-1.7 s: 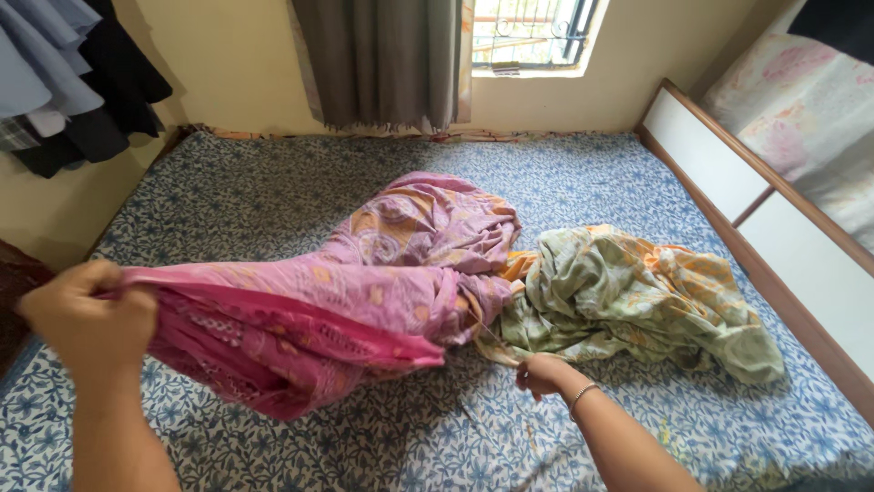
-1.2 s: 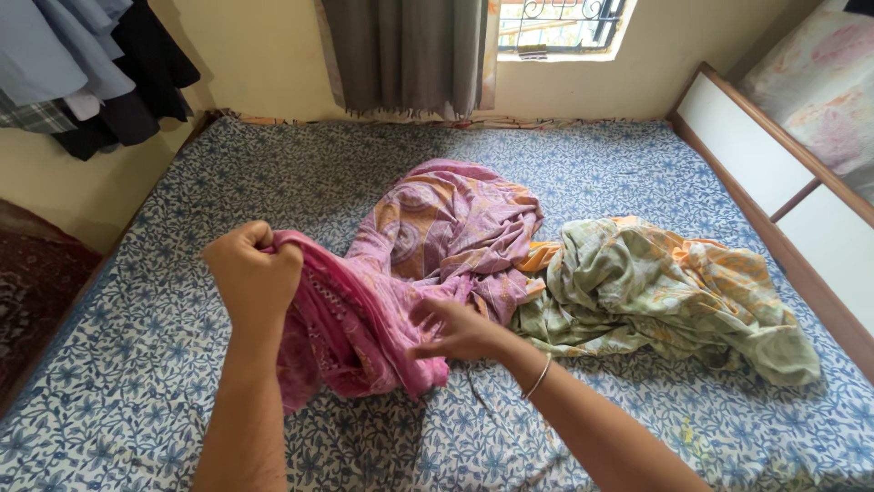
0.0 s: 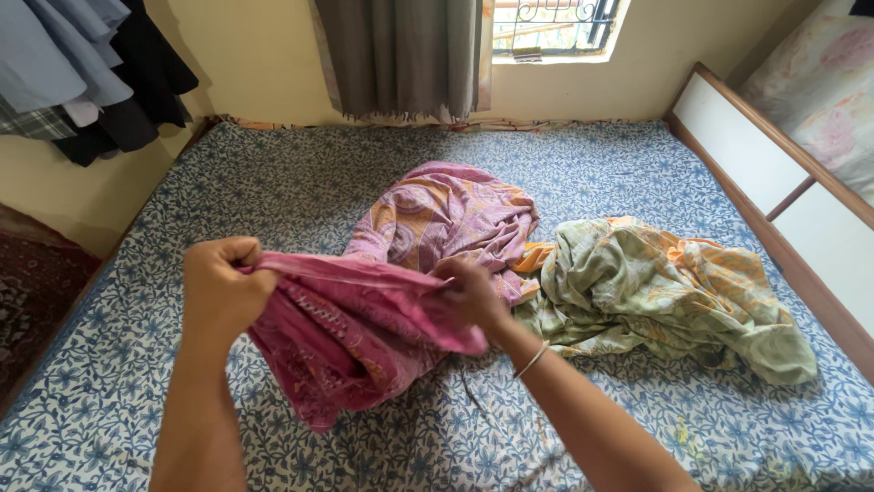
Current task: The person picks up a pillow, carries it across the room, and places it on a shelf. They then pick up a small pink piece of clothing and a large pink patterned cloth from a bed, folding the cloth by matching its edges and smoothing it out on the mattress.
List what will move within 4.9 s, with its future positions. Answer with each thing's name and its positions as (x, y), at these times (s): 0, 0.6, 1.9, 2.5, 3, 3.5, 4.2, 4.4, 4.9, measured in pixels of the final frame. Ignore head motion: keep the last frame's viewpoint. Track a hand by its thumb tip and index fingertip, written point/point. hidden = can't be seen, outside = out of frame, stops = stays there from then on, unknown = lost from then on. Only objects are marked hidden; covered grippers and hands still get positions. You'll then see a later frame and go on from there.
large pink patterned cloth: (396, 294) (397, 283) (395, 291) (420, 320) (414, 319) (405, 319) (409, 326) (408, 323) (421, 326)
left hand: (259, 266)/(241, 285) (264, 255)/(238, 274) (269, 263)/(262, 273) (396, 276)/(403, 260) (376, 268)/(384, 254) (306, 189)/(320, 179) (418, 217)/(427, 210) (436, 220)/(444, 206) (445, 207)/(443, 169)
right hand: (434, 291)/(431, 281) (495, 274)/(496, 256) (541, 264)/(549, 254) (466, 272)/(453, 273) (460, 264)/(448, 258) (466, 253)/(455, 246) (449, 232)/(437, 225) (452, 240)/(439, 232) (466, 226)/(453, 223)

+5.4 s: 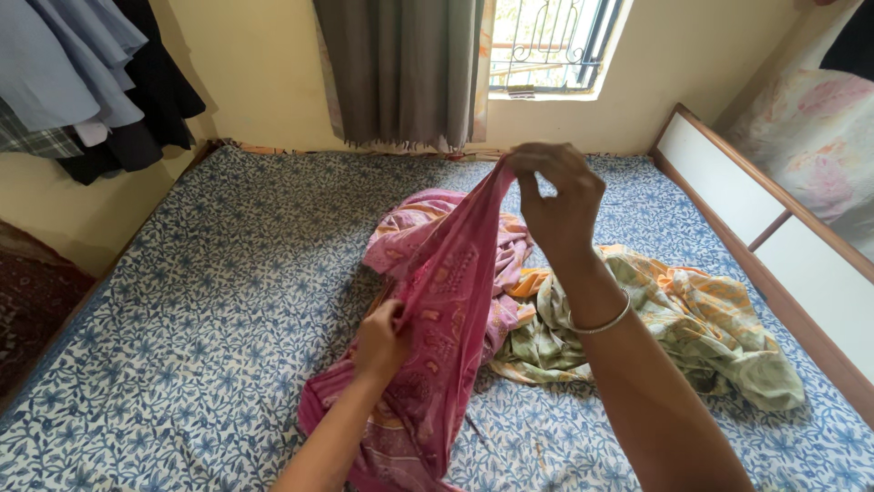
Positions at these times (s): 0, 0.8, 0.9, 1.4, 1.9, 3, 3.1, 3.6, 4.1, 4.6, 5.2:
large pink patterned cloth: (434, 328) (397, 310) (366, 314) (393, 345) (402, 314) (405, 302) (403, 302) (397, 298) (389, 305) (390, 304) (390, 312)
left hand: (411, 316)/(408, 307) (302, 306)/(300, 322) (213, 283)/(209, 295) (347, 338)/(323, 290) (302, 339)/(297, 328) (358, 321)/(366, 320) (355, 321)/(363, 319) (363, 315)/(365, 312) (367, 310)/(366, 308) (377, 311)/(381, 304) (382, 301)/(387, 299)
right hand: (522, 161)/(512, 160) (479, 113)/(473, 106) (477, 129)/(467, 124) (322, 311)/(316, 294) (311, 330)/(305, 304) (379, 334)/(378, 320) (381, 334)/(377, 319) (386, 335)/(376, 320) (388, 333)/(388, 324) (393, 318)/(389, 303) (396, 307)/(393, 296)

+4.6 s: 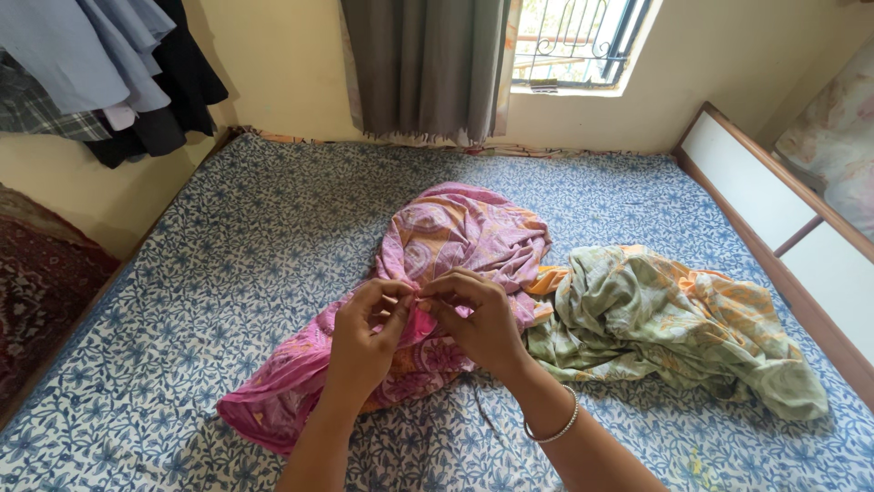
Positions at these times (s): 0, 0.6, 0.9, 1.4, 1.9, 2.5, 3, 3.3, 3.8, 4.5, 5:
large pink patterned cloth: (421, 294) (420, 302) (422, 301) (420, 294) (427, 304) (413, 312) (403, 312) (399, 305) (397, 310) (406, 301) (396, 329)
left hand: (408, 300)/(412, 294) (413, 290)/(417, 289) (418, 292)/(421, 285) (434, 316)/(428, 292) (337, 369)/(336, 333) (228, 457)/(247, 436) (222, 463)/(238, 442) (214, 472)/(228, 453) outside/(227, 489) outside (152, 404)/(148, 393)
right hand: (423, 308)/(420, 294) (427, 298)/(424, 287) (435, 291)/(434, 279) (431, 290)/(423, 279) (365, 368)/(350, 343) (373, 397)/(354, 386) (408, 344)/(398, 332) (404, 336)/(398, 319) (372, 309)/(370, 314) (372, 350)/(367, 346) (427, 340)/(426, 335)

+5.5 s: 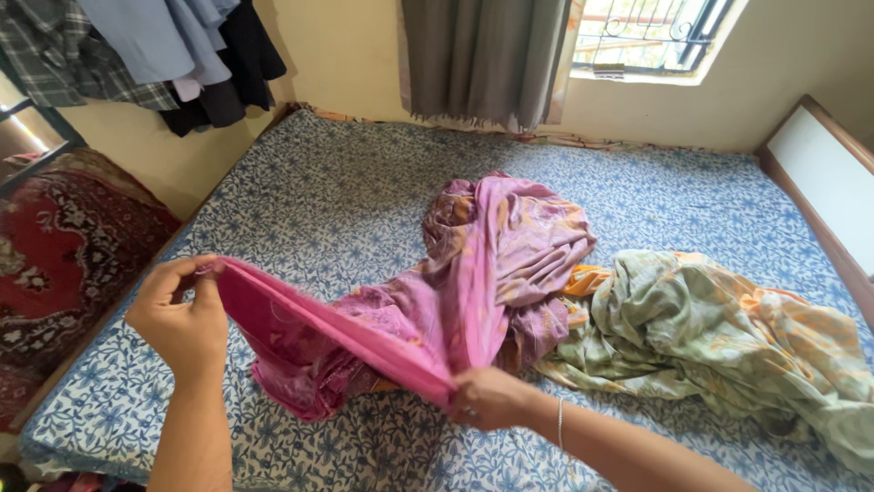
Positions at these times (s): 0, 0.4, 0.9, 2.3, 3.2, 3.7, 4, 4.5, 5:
large pink patterned cloth: (437, 301) (409, 295) (359, 230) (402, 292) (391, 305) (397, 306) (413, 308) (451, 280) (462, 271)
left hand: (211, 262)/(211, 263) (116, 239)/(124, 237) unknown
right hand: (459, 416)/(460, 412) (492, 321)/(502, 323) (526, 161)/(535, 161) (510, 340)/(516, 330) (508, 342)/(509, 331) (506, 357)/(509, 348) (507, 353)/(523, 341) (438, 364)/(432, 348) (407, 347)/(409, 333)

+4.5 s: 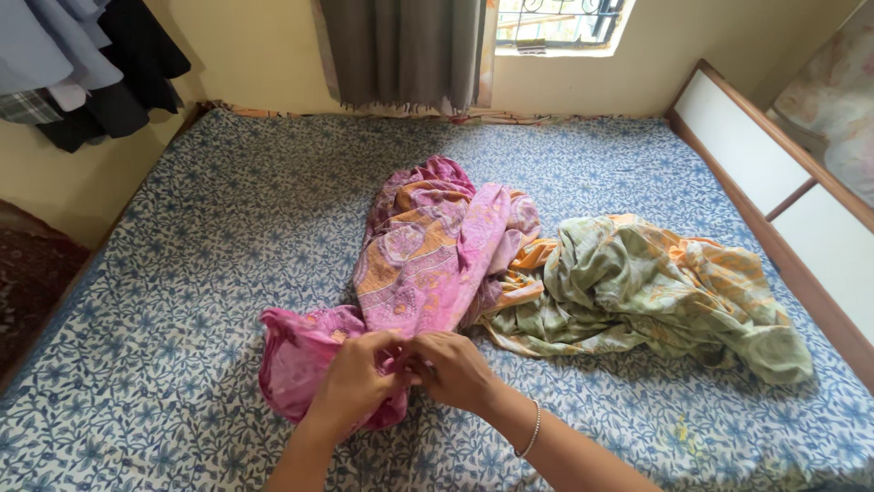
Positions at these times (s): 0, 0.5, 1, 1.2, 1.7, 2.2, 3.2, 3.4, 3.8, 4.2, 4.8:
large pink patterned cloth: (417, 280) (427, 270) (399, 296) (394, 305) (381, 297) (385, 295) (401, 300) (365, 304) (343, 276) (379, 317) (387, 313)
left hand: (414, 381)/(407, 348) (373, 356)/(366, 344) (251, 314)/(255, 314) (207, 322)/(213, 324) (220, 332)/(222, 336) (221, 357)/(222, 358) (226, 342)/(229, 340) (174, 329)/(179, 319) (45, 333)/(52, 323) (90, 382)/(93, 368) (82, 404)/(86, 391)
right hand: (416, 367)/(408, 353) (382, 357)/(383, 342) (413, 339)/(411, 321) (485, 313)/(467, 299) (468, 227)/(466, 215) (369, 343)/(380, 334) (426, 345)/(442, 335) (468, 243)/(485, 241) (505, 211)/(515, 215) (499, 317)/(502, 310) (504, 353)/(498, 342)

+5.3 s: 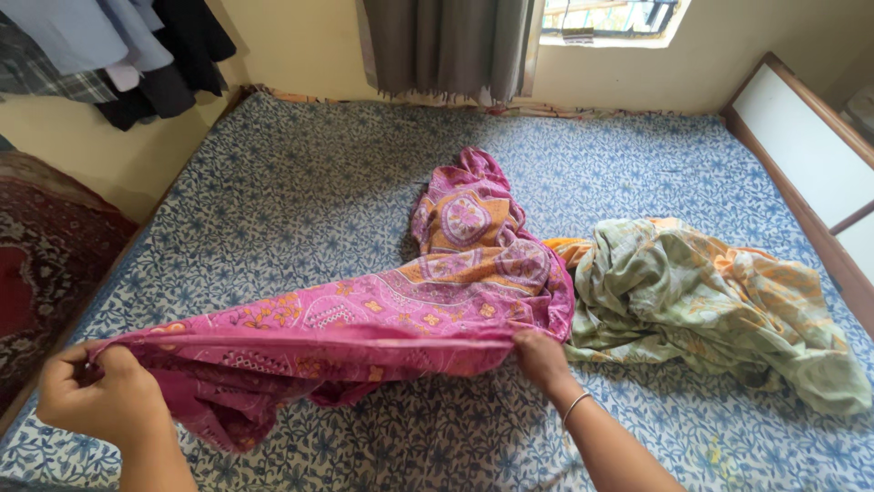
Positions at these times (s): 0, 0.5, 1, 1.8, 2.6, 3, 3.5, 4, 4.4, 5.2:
large pink patterned cloth: (403, 314) (329, 194) (353, 147) (345, 260) (354, 282) (379, 284) (377, 288) (389, 294) (391, 306) (360, 300)
left hand: (107, 373)/(111, 359) outside outside (66, 144)/(65, 148) (126, 198)/(131, 194) (229, 184)/(213, 197) (177, 170)/(160, 195) (198, 181)/(174, 217) (174, 200)/(155, 239) (68, 196)/(53, 230)
right hand: (513, 349)/(511, 348) outside outside (589, 174)/(595, 175) (627, 188)/(613, 196) (585, 194)/(587, 188) (632, 228)/(621, 223) (585, 277)/(577, 256) (469, 377)/(474, 373) (552, 326)/(550, 325)

